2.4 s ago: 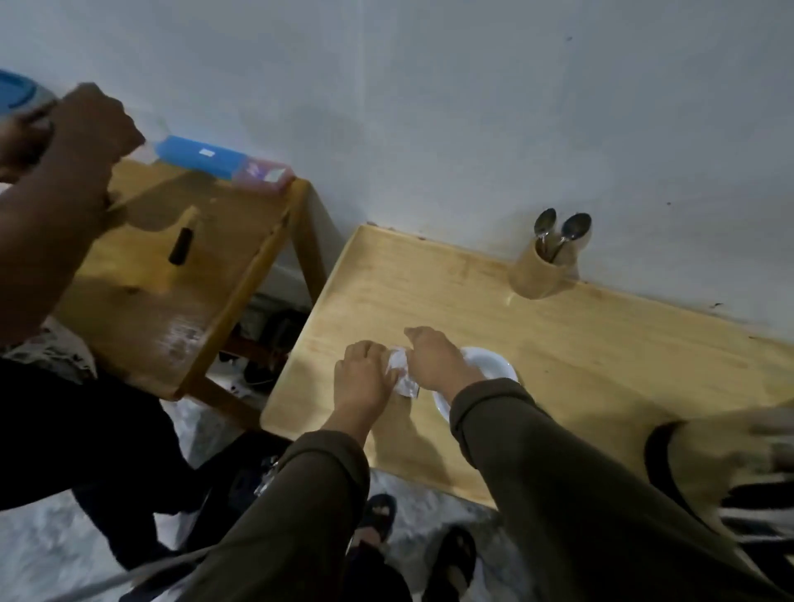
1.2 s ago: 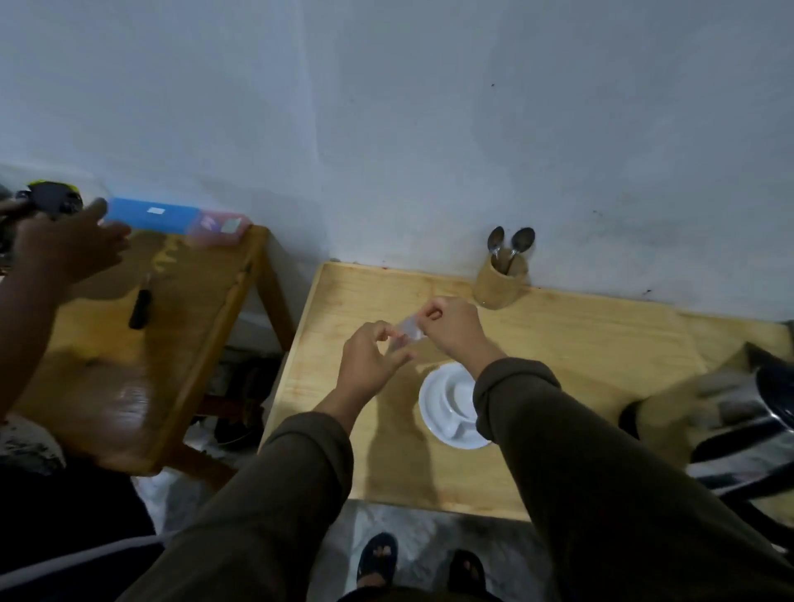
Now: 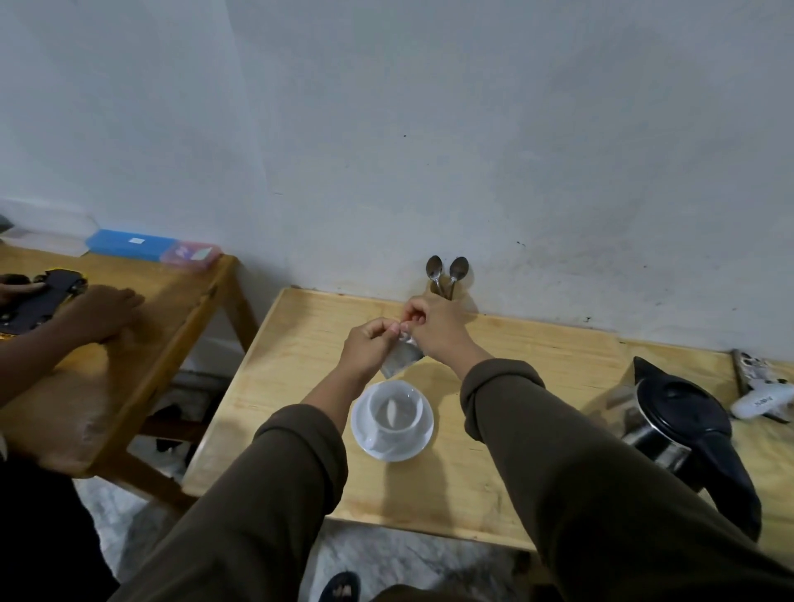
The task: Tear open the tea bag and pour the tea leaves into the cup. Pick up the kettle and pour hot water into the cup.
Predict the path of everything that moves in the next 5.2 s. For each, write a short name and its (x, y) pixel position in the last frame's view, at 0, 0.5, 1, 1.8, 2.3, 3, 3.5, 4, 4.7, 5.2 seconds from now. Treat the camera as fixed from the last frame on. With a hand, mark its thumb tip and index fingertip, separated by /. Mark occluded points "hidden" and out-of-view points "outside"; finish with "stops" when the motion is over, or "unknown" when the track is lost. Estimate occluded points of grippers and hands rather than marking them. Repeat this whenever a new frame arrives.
silver tea sachet: (402, 354) (382, 349) (378, 366) (388, 399) (394, 392) (391, 394) (371, 367) (322, 415) (323, 422) (323, 422)
left hand: (398, 327)/(406, 335) (371, 334)/(385, 330) (368, 354)/(385, 355) (383, 365)/(378, 394) (379, 359)/(373, 388) (374, 365)/(377, 386) (356, 374)/(357, 373) (304, 418)/(315, 420) (345, 460)/(337, 445) (419, 486)/(394, 454)
right hand: (405, 327)/(404, 328) (399, 342)/(394, 344) (413, 366)/(412, 368) (410, 405)/(408, 406) (416, 394)/(413, 397) (413, 395)/(410, 399) (385, 381)/(379, 379) (336, 414)/(333, 410) (438, 424)/(430, 403) (666, 500)/(685, 462)

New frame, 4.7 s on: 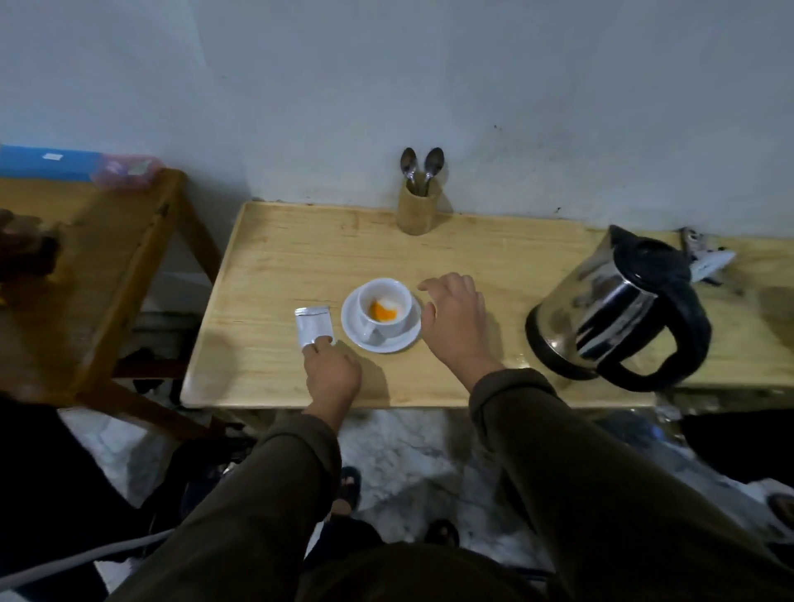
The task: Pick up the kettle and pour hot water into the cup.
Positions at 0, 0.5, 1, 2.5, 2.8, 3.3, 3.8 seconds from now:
steel electric kettle with black handle: (614, 310) (614, 310) (613, 310) (485, 301) (488, 300) stops
left hand: (344, 356)/(332, 345) (416, 369)/(389, 347) (413, 367)/(390, 348) (368, 320)/(363, 343) stops
right hand: (433, 306)/(422, 289) (636, 340)/(653, 306) (672, 342)/(675, 323) (511, 253)/(501, 244) (510, 250)/(502, 236) stops

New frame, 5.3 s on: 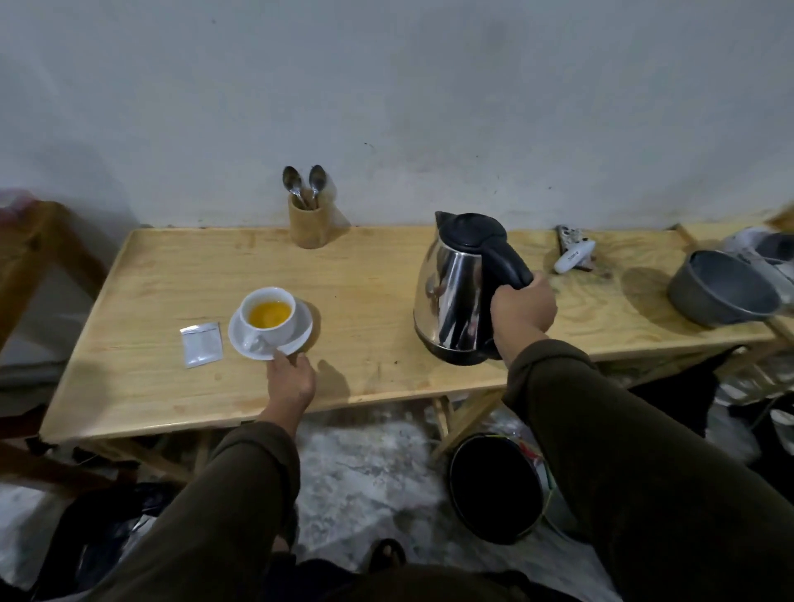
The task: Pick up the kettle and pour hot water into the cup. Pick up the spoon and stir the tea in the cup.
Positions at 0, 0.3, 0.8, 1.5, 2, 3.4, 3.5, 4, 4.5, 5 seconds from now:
steel electric kettle with black handle: (464, 287) (493, 294) (481, 292) (462, 280) stops
metal spoon: (300, 201) (300, 201) (300, 201) (300, 201) (300, 201) (296, 200) (294, 195) (285, 217) (288, 318) (287, 298)
left hand: (301, 355)/(280, 350) (311, 357)/(281, 351) (312, 360)/(279, 351) (294, 366)/(279, 362) (238, 349)/(241, 359) (249, 335)/(251, 348) (252, 336)/(254, 346) (254, 331)/(248, 350) stops
right hand: (512, 294)/(512, 280) (530, 318)/(535, 297) (514, 317)/(517, 303) (493, 306)/(529, 292) (360, 277)/(358, 275) (300, 186)/(301, 187) (297, 183)/(294, 179) (283, 207)/(282, 213) (270, 312)/(264, 315) (284, 283)/(284, 293)

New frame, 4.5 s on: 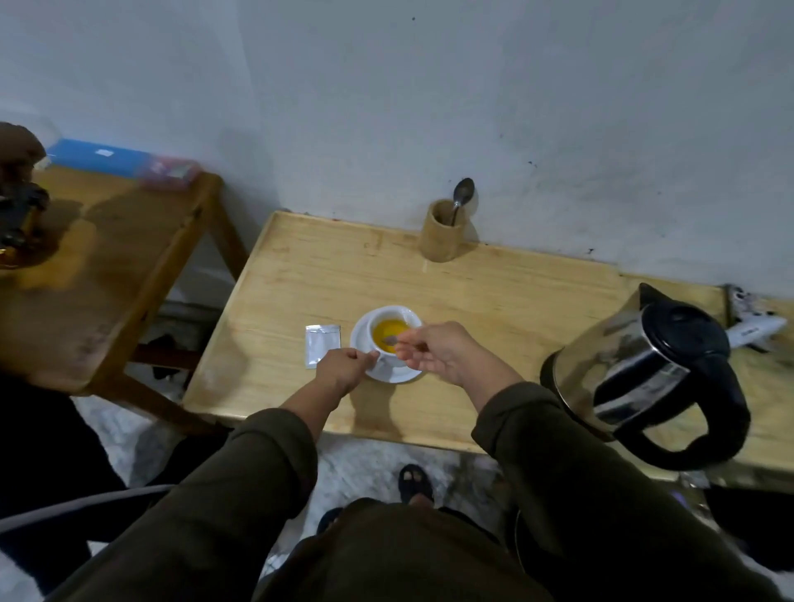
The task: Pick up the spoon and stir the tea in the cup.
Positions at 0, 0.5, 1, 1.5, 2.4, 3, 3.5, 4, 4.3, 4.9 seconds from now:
metal spoon: (416, 348) (417, 325) (400, 322) (397, 321) (403, 320) (399, 319) (402, 319) (396, 316) (407, 314) (401, 320)
right hand: (403, 341)/(397, 343) (422, 314)/(418, 322) (396, 308)/(398, 320) (394, 305)/(394, 319) (400, 305)/(395, 314) (398, 310)/(394, 319) (397, 310)/(394, 319) (396, 310)/(393, 318) (405, 302)/(402, 312) (399, 313)/(392, 316)

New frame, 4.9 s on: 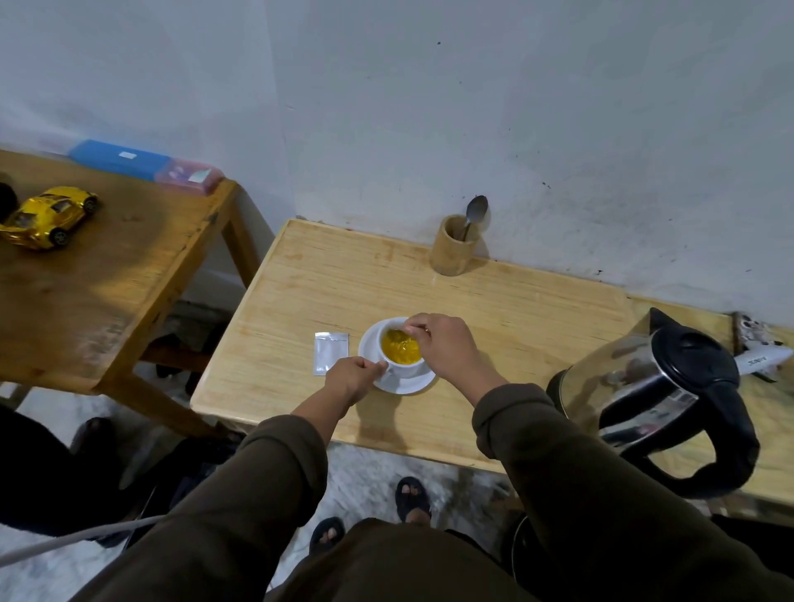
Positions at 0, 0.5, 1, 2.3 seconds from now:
metal spoon: (411, 333) (429, 364) (441, 397) (472, 380)
right hand: (409, 326)/(402, 329) (421, 365)/(420, 362) (446, 424)/(449, 418) (471, 399)/(480, 408)

